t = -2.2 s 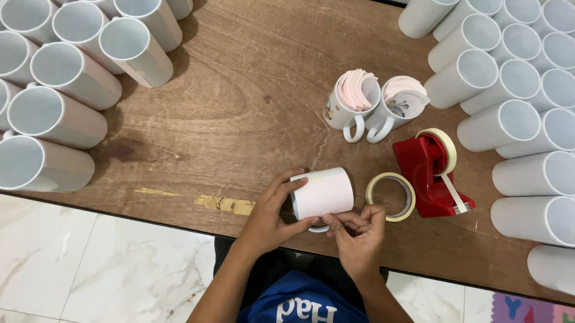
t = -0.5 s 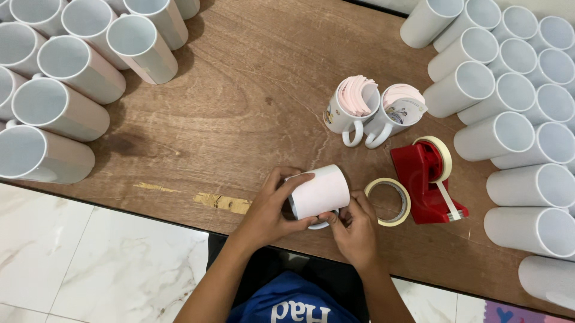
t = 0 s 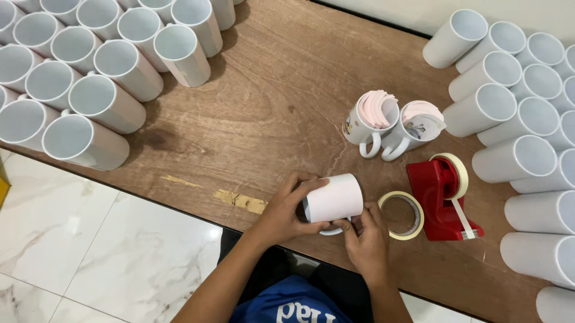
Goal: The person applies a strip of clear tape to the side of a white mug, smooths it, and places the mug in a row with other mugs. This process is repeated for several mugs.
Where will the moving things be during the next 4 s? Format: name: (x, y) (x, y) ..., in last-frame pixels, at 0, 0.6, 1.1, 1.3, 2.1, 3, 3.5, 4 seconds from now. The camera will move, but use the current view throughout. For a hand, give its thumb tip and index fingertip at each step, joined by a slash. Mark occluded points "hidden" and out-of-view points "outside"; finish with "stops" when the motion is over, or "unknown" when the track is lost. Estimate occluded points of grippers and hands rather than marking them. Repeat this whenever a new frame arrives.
white mug wrapped in pink paper: (332, 199) (332, 198) (332, 200) (342, 208) (350, 235) (292, 208) (222, 153) (176, 107)
left hand: (329, 226)/(327, 181) (324, 228)/(303, 183) (320, 226)/(323, 202) (322, 223)/(353, 220) (307, 225)/(311, 209) (282, 238)/(266, 215) (223, 178)/(195, 157) (194, 138)/(147, 114)
right hand: (337, 218)/(350, 213) (339, 220)/(346, 214) (347, 236)/(364, 200) (351, 245)/(384, 193) (337, 256)/(363, 214) (280, 234)/(309, 194) (213, 182)/(236, 137) (162, 133)/(189, 85)

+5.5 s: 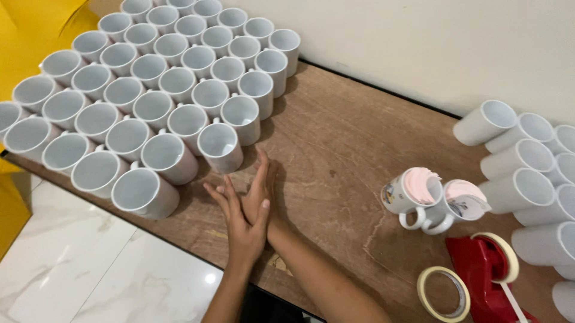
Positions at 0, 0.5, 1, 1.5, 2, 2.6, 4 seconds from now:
white mug: (483, 123) (483, 123) (483, 123) (484, 121) (476, 114) (386, 322) (401, 286)
left hand: (269, 201)/(223, 174) (438, 225)/(406, 160) (488, 150)/(460, 110) (473, 138)/(456, 115) (457, 134)/(445, 111) (379, 279)/(415, 287) (409, 301)/(418, 258)
right hand: (220, 187)/(259, 143) (399, 197)/(444, 160) (483, 151)/(514, 136) (469, 142)/(493, 117) (486, 125)/(481, 127) (408, 320)/(410, 322) (427, 308)/(430, 283)

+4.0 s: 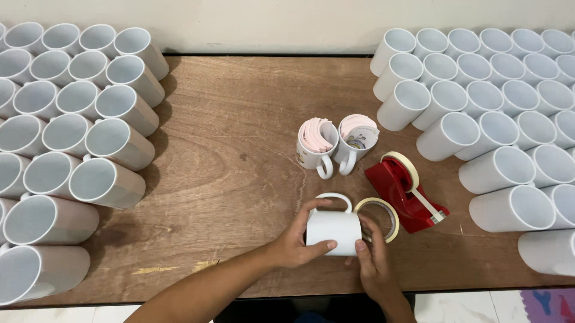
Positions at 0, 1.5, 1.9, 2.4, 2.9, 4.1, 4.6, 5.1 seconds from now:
white mug: (333, 232) (332, 220) (328, 227) (329, 226) (332, 228) stops
pink paper sheet: hidden (339, 124) (356, 218) (329, 231) (331, 231) (328, 235) stops
left hand: (333, 245)/(330, 204) (313, 210)/(315, 192) (305, 210)/(317, 195) (323, 227)/(318, 196) (324, 229)/(323, 199) (312, 252)/(317, 213) (313, 251)/(316, 216) (312, 252)/(314, 218)
right hand: (359, 241)/(359, 216) (359, 130)/(373, 118) (359, 185)/(367, 165) (330, 214)/(337, 204) (327, 249)/(337, 221) (326, 257)/(335, 226) stops

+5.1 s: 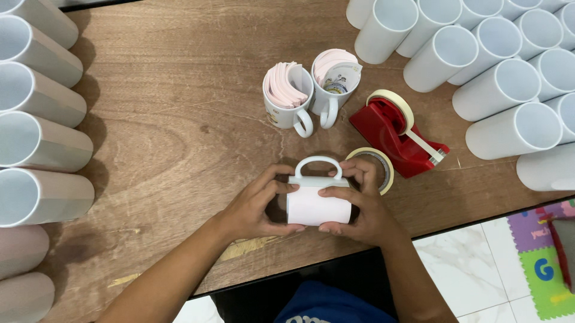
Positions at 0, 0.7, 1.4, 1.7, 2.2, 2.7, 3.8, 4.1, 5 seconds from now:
small strip of tape: hidden hidden hidden hidden hidden hidden (429, 147) (442, 149) (446, 168)
right hand: (319, 229)/(323, 193) (320, 233)/(325, 198) (318, 232)/(325, 197) (320, 235)/(327, 191) (326, 227)/(341, 191) (327, 227)/(344, 190) (433, 147)/(429, 152) (447, 148)/(441, 153) (442, 169)/(451, 160)

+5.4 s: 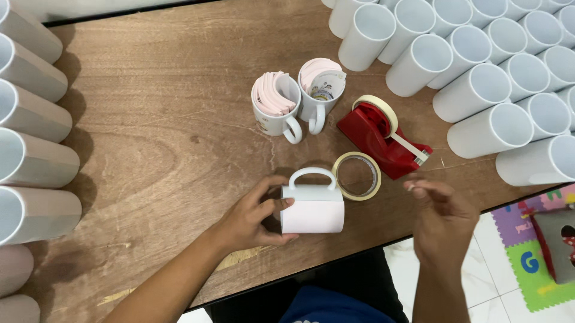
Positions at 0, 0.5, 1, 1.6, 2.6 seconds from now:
small strip of tape: (411, 186) (310, 202) (308, 206) (309, 210) (315, 202)
right hand: (413, 188)/(417, 184) (317, 203)/(315, 199) (306, 203)/(312, 180) (308, 201)/(323, 197) (421, 146)/(416, 153)

